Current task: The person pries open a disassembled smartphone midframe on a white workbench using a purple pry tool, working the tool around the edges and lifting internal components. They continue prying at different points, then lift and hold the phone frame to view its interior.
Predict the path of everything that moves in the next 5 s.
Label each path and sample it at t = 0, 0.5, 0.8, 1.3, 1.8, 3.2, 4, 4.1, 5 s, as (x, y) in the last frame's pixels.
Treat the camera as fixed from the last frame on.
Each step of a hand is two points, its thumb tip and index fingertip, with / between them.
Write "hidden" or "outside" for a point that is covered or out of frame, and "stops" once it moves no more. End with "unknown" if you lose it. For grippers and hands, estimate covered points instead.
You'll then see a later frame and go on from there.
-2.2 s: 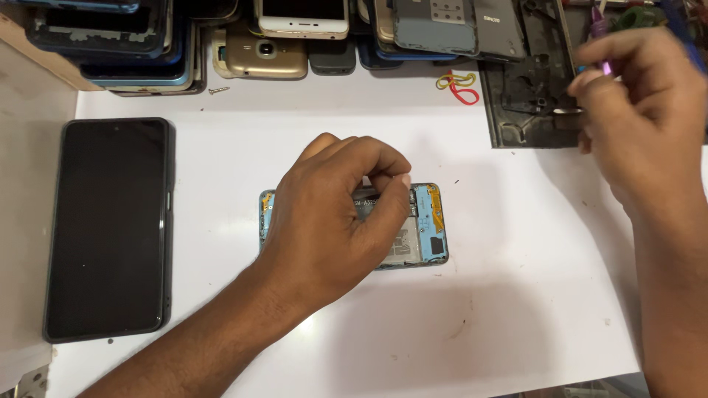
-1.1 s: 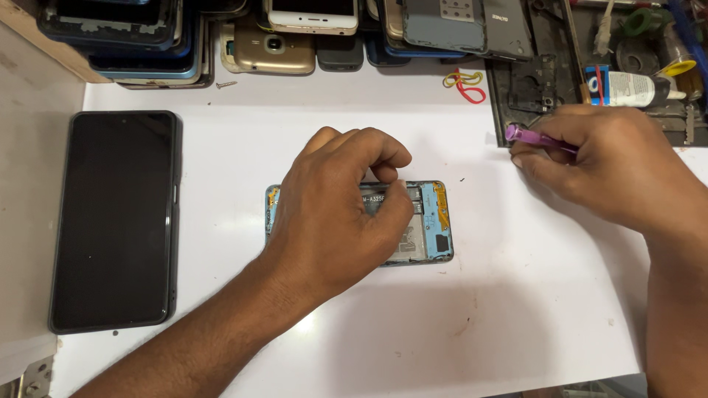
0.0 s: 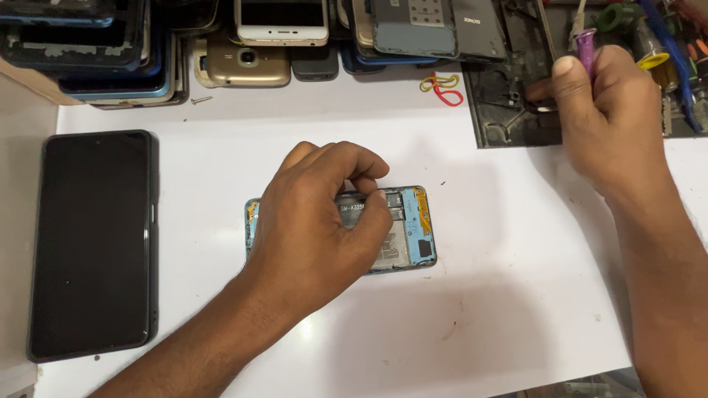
purple precision screwdriver: (587, 61) (617, 49) (596, 63) (610, 56) (593, 57) (501, 148) (477, 157) (475, 157) (468, 160)
right hand: (558, 54)/(557, 81) (585, 46)/(577, 70) (559, 69)/(566, 79) (570, 63)/(579, 73) (556, 65)/(573, 60) (483, 154)/(494, 121) (452, 169)/(485, 121) (444, 162)/(481, 113) (475, 171)/(476, 151)

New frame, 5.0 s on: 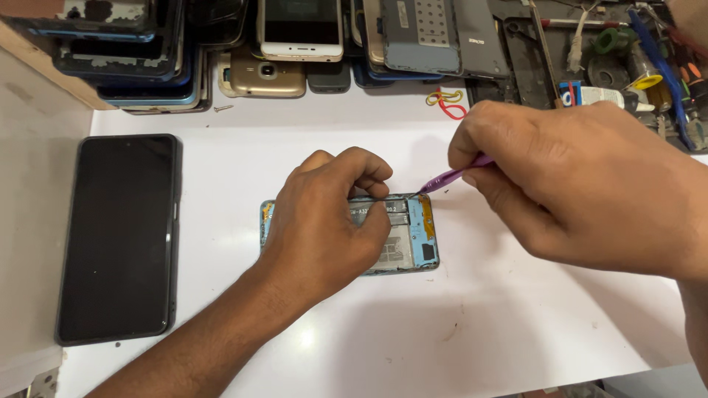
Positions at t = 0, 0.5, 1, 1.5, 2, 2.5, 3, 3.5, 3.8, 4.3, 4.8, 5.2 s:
purple precision screwdriver: (470, 169) (434, 184) (469, 167) (455, 170) (463, 157) (452, 172) (431, 187) (469, 164) (431, 189) (473, 159) (438, 189) (478, 165)
left hand: (372, 211)/(381, 183) (373, 210)/(381, 183) (376, 212)/(383, 183) (399, 206)/(400, 159) (423, 189)/(432, 179) (417, 202)/(425, 179) (387, 207)/(403, 157) (377, 214)/(388, 185) (381, 216)/(388, 191) stops
right hand: (477, 179)/(478, 161) (447, 183)/(479, 161) (445, 183)/(476, 151) (460, 180)/(446, 158) (440, 173)/(485, 155) (422, 208)/(467, 144) (451, 190)/(462, 175) (435, 172)/(477, 152) (453, 194)/(458, 189) (443, 172)/(482, 137) (466, 201)/(463, 187) (456, 175)/(476, 163)

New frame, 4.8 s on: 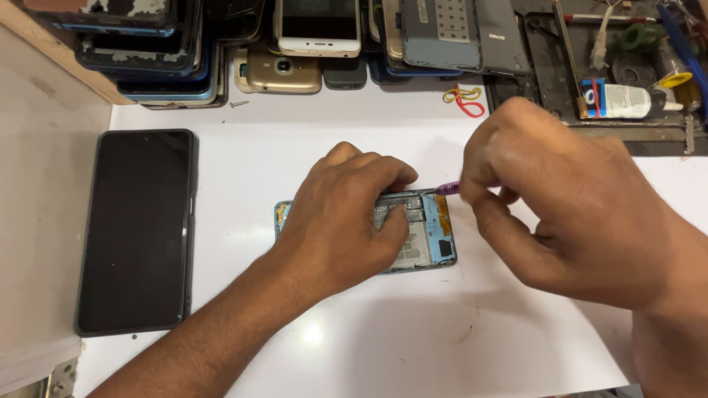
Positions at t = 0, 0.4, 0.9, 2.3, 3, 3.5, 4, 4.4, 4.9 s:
purple precision screwdriver: (454, 188) (495, 164) (490, 159) (439, 165) (424, 173) (430, 173) (446, 165) (443, 174) (429, 182)
left hand: (393, 216)/(403, 187) (395, 216)/(406, 186) (395, 217)/(405, 186) (378, 198)/(376, 156) (385, 205)/(382, 157) (382, 199)/(384, 162) (389, 198)/(392, 163) (389, 197)/(392, 161) (384, 196)/(393, 163)
right hand: (482, 201)/(480, 187) (472, 174)/(494, 162) (455, 180)/(487, 144) (443, 191)/(419, 147) (431, 190)/(415, 157) (439, 192)/(418, 160) (444, 198)/(425, 155) (444, 194)/(426, 162) (447, 200)/(434, 168)

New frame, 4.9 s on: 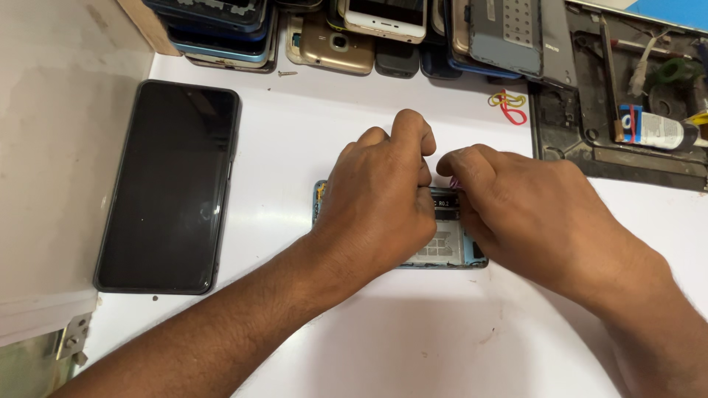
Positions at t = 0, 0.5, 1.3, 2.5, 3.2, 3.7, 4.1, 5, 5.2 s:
purple precision screwdriver: (455, 182) (468, 179) (556, 172) (525, 167) (530, 161) (543, 168) (530, 202) (546, 195) (542, 197)
opened light blue smartphone: (399, 226) (401, 224) (390, 231) (388, 232) (388, 232) (388, 231) (384, 223) stops
left hand: (409, 190)/(426, 157) (411, 191)/(427, 157) (418, 209)/(450, 203) (415, 200)/(442, 200) (415, 201)/(441, 201) (411, 199)/(442, 201) (409, 191)/(431, 193) stops
right hand: (471, 203)/(461, 170) (479, 198)/(472, 166) (606, 159)/(577, 157) (530, 162)/(567, 117) (566, 162)/(552, 134) (585, 165)/(567, 136) (567, 200)/(542, 174) (590, 184)/(568, 167) (584, 185)/(564, 169)

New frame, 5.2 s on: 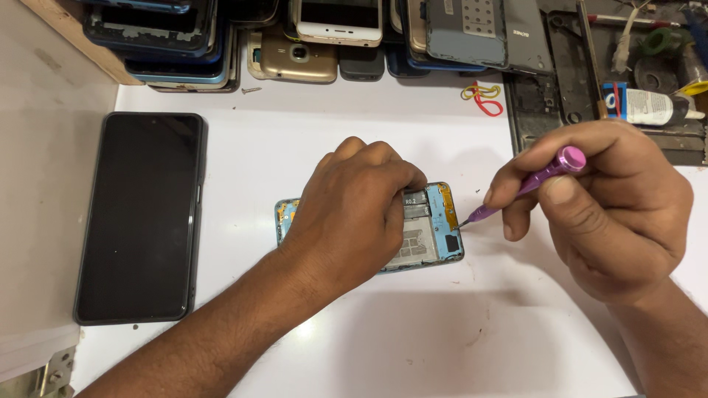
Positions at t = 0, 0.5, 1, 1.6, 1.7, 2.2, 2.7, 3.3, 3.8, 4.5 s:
purple precision screwdriver: (521, 191) (525, 209) (516, 216) (534, 233) (535, 235) (534, 241) (531, 233) (535, 237) (515, 243) (532, 239)
right hand: (563, 176)/(541, 160) (561, 197)/(535, 183) (553, 209)/(527, 191) (532, 250)/(578, 237) (542, 253)/(577, 239) (556, 261)/(552, 237) (558, 244)/(576, 219) (555, 275)/(541, 221) (572, 267)/(544, 246) (537, 262)/(547, 231)

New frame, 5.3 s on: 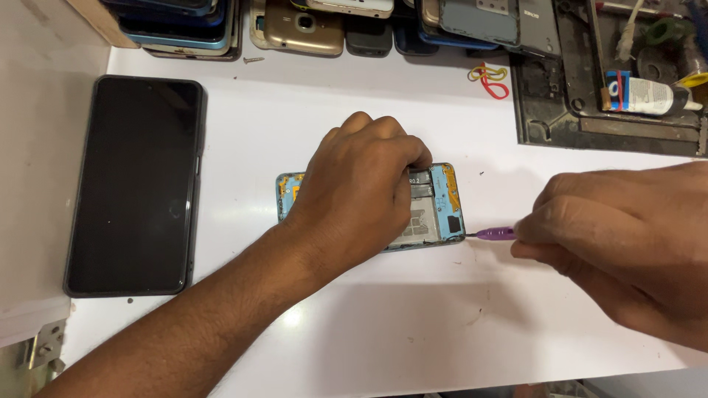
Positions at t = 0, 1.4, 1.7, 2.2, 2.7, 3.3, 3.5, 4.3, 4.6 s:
purple precision screwdriver: (503, 233) (568, 179) (539, 180) (523, 175) (517, 181) (535, 182) (530, 184) (535, 185) (533, 191)
right hand: (535, 264)/(534, 242) (594, 167)/(583, 169) (567, 154)/(548, 165) (542, 141)/(532, 164) (538, 147)/(520, 166) (564, 146)/(541, 170) (555, 147)/(535, 170) (559, 154)/(542, 174) (566, 140)/(534, 172)

